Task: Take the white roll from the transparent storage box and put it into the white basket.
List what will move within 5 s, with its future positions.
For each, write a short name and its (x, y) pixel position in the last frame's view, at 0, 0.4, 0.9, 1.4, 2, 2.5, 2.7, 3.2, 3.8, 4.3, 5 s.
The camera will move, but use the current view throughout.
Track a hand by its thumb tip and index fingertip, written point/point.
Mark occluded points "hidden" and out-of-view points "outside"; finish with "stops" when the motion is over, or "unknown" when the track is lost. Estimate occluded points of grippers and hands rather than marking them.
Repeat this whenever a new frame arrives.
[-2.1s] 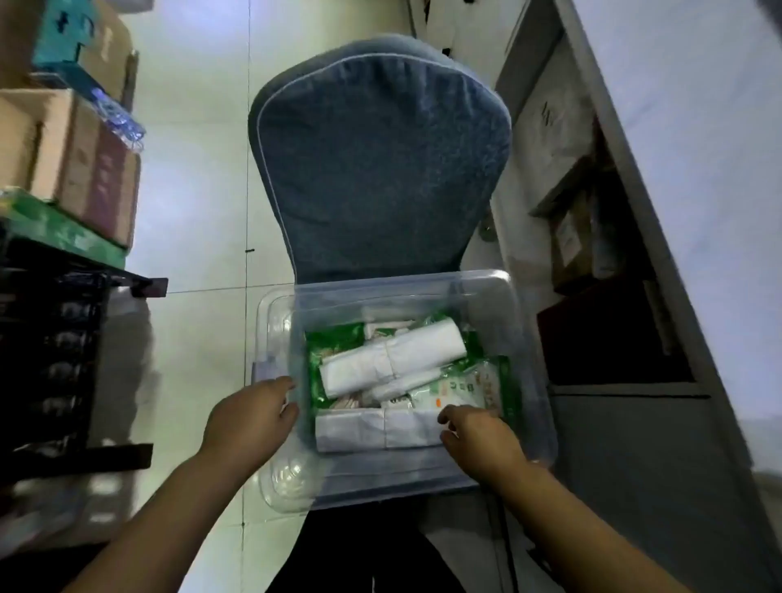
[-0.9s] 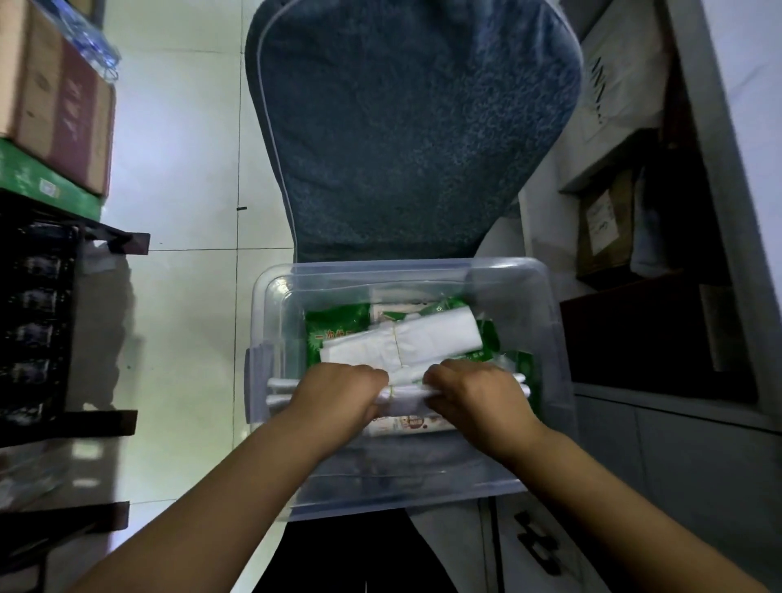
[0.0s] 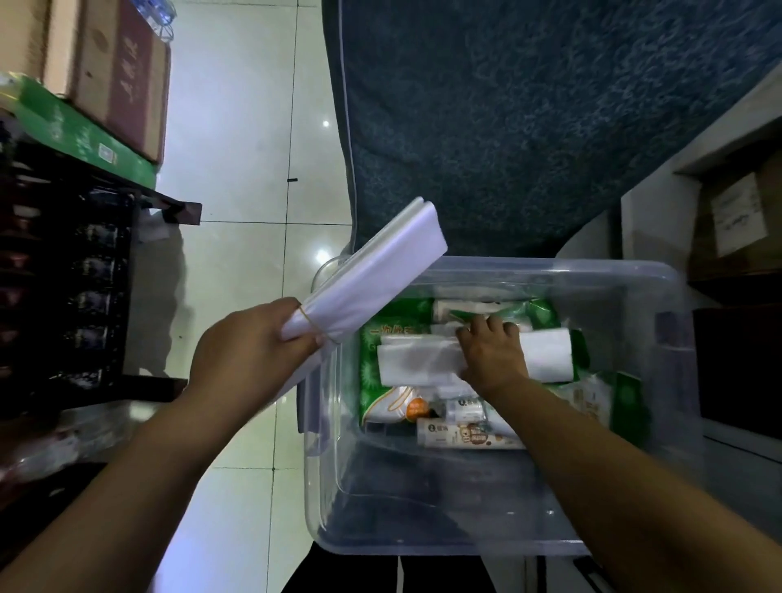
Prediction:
banded white bag bundle: (320, 320) (341, 325) outside hidden hidden hidden hidden outside hidden hidden outside
banded white bag bundle: (474, 357) (500, 397) outside hidden hidden hidden hidden hidden hidden hidden hidden
left hand: (319, 333)/(306, 340) (332, 330)/(329, 339) outside unknown
right hand: (464, 365)/(463, 332) (515, 423)/(508, 411) outside unknown

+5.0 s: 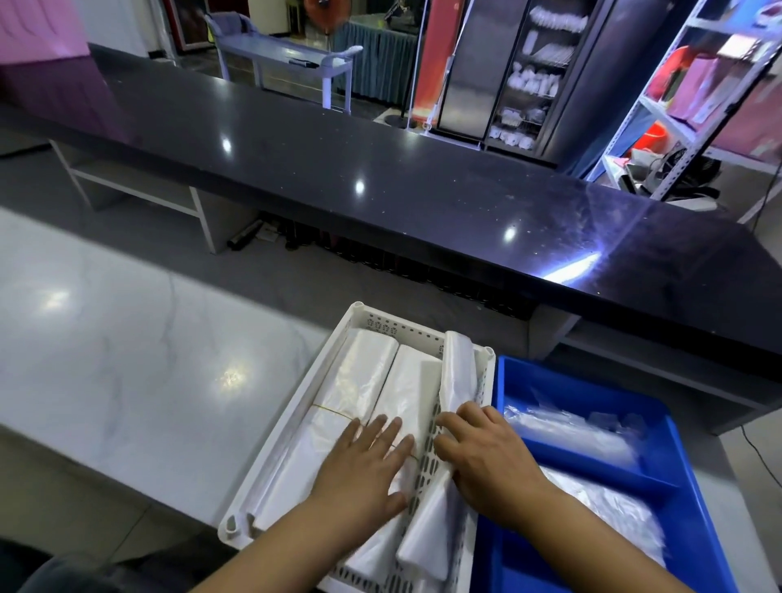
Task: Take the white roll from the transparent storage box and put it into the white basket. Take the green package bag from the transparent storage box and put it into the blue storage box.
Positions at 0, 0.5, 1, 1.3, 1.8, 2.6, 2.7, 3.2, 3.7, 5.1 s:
banded white bag bundle: (398, 422) (405, 456) stops
loose white plastic bags: (445, 459) (428, 453) (345, 419) (348, 416) (342, 437) (361, 421) stops
left hand: (404, 475)/(408, 417) (420, 481)/(412, 456) (307, 448)/(314, 412) (375, 449)/(349, 397) (363, 499)/(353, 441) outside outside outside outside outside
right hand: (450, 498)/(437, 469) (440, 456)/(412, 426) (424, 441)/(406, 412) (385, 410)/(358, 380) (364, 397)/(349, 359) outside outside outside outside outside

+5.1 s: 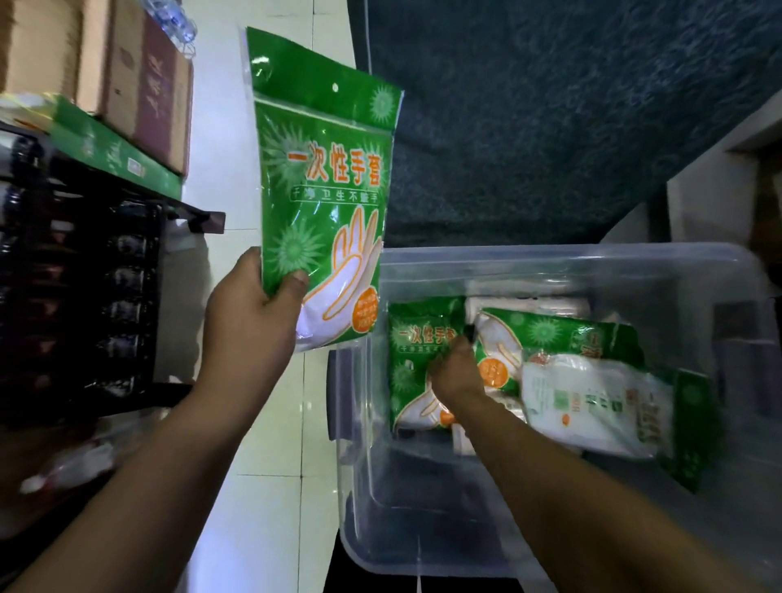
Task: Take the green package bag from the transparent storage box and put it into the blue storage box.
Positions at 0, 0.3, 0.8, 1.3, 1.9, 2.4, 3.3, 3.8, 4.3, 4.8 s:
green disposable glove pack: (324, 196) (338, 205) (393, 188) outside hidden hidden hidden hidden hidden hidden
green disposable glove pack: (424, 363) (426, 368) (664, 349) hidden hidden hidden hidden hidden hidden hidden
left hand: (294, 270)/(297, 265) (303, 275)/(306, 269) (353, 257)/(366, 242) unknown
right hand: (438, 362)/(462, 337) (445, 359)/(459, 351) (715, 314)/(713, 325) unknown

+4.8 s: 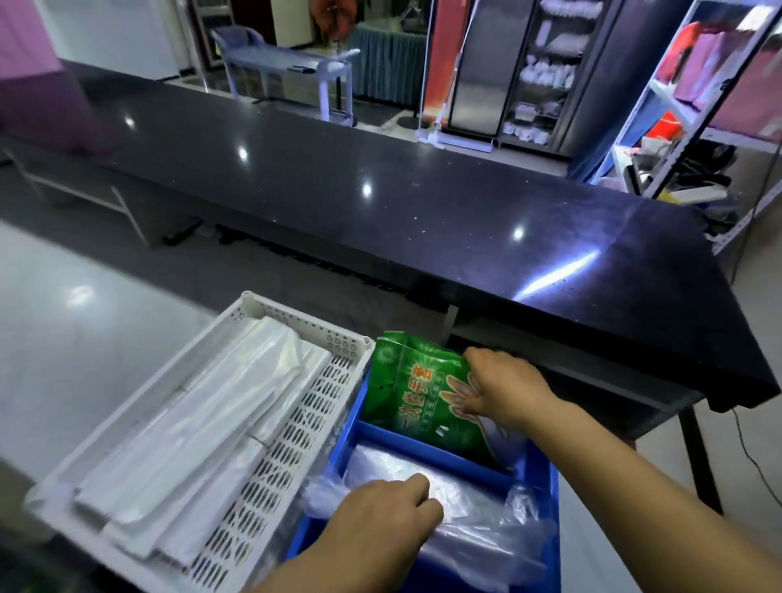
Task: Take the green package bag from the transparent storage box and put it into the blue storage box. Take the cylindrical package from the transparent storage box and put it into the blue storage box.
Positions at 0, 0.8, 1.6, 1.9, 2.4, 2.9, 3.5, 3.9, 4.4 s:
green disposable glove pack: (434, 381) (465, 362) (465, 362) (465, 362) (465, 362) (465, 362) (465, 362) hidden hidden
green disposable glove pack: (430, 403) (454, 396) (454, 396) (454, 396) (454, 396) (454, 396) (454, 396) hidden hidden
clear plastic gloves bundle: (434, 526) (463, 402) (455, 436) (453, 438) (453, 443) (422, 457) (422, 457) hidden hidden
left hand: outside/(397, 556) (458, 394)/(456, 387) (421, 416)/(421, 419) (404, 436)/(418, 410) (412, 413)/(420, 409) (294, 440)/(305, 424) outside outside outside
right hand: (451, 402)/(465, 363) (485, 422)/(480, 386) (494, 444)/(490, 433) (494, 445)/(495, 433) (503, 444)/(492, 441) (433, 434)/(435, 439) outside outside outside

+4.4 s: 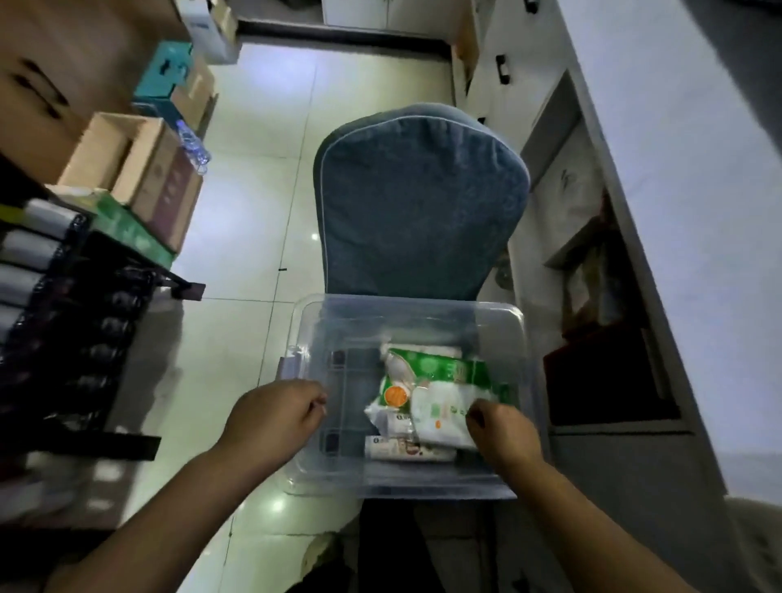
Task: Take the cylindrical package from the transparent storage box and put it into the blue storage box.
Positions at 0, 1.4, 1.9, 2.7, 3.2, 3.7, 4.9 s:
green disposable glove pack: (452, 413) (388, 414) (386, 416) (406, 406) (349, 400) (346, 402) (344, 414)
green disposable glove pack: (425, 369) (433, 373) (426, 372) (440, 391) (353, 344) (349, 349) (351, 341)
printed cylindrical package: (401, 424) (401, 424) (401, 424) (401, 424) (401, 424) (420, 422) (362, 377)
left hand: (323, 401)/(327, 399) (389, 424)/(404, 384) (390, 408)/(401, 371) (399, 380)/(406, 372) (341, 405)/(336, 360) (366, 425)/(362, 371) (347, 396)/(340, 368)
right hand: (474, 412)/(474, 422) (455, 400)/(454, 397) (457, 376)/(453, 356) (445, 368)/(437, 365) (449, 391)/(444, 387) (431, 425)/(426, 406) (421, 453)/(432, 433)

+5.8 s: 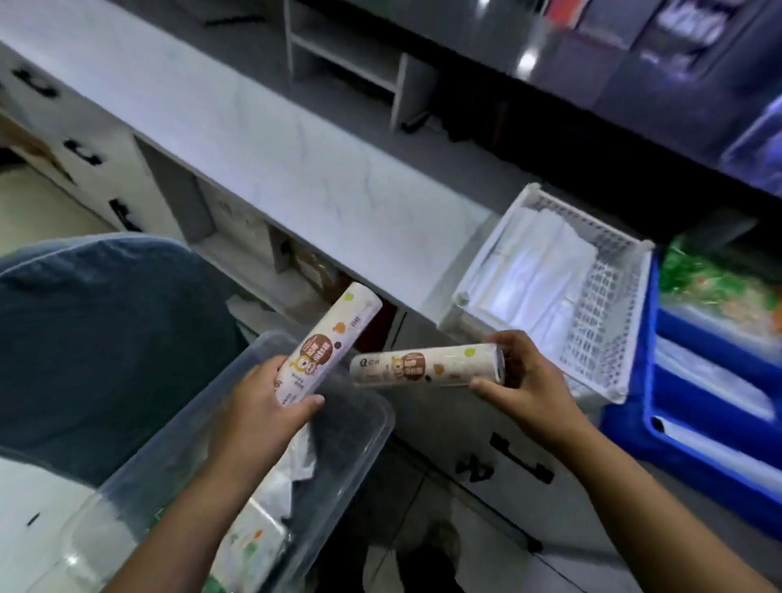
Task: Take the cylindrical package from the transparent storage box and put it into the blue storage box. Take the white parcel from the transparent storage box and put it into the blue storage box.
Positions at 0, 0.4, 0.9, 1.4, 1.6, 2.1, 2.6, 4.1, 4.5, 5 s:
printed cylindrical package: (320, 350) (648, 338) outside outside outside (765, 285) outside (742, 441) (742, 441) hidden
printed cylindrical package: (428, 366) outside outside outside outside outside outside outside outside hidden
plain plastic film roll: (721, 455) (721, 455) (721, 455) (721, 455) (714, 462) (739, 445) outside outside outside (780, 422)
left hand: (324, 399)/(304, 369) (539, 382)/(528, 335) (668, 383)/(659, 345) (681, 356)/(670, 322) (677, 345)/(664, 312) (674, 332)/(661, 299) (718, 400)/(718, 358) (687, 343)/(712, 344) (636, 359)/(669, 357) (393, 390)/(402, 380)
right hand: (469, 385)/(483, 349) outside outside outside (714, 438)/(694, 417) (718, 438)/(722, 413) outside (713, 428)/(690, 378) (705, 411)/(682, 369) (523, 384)/(519, 381)

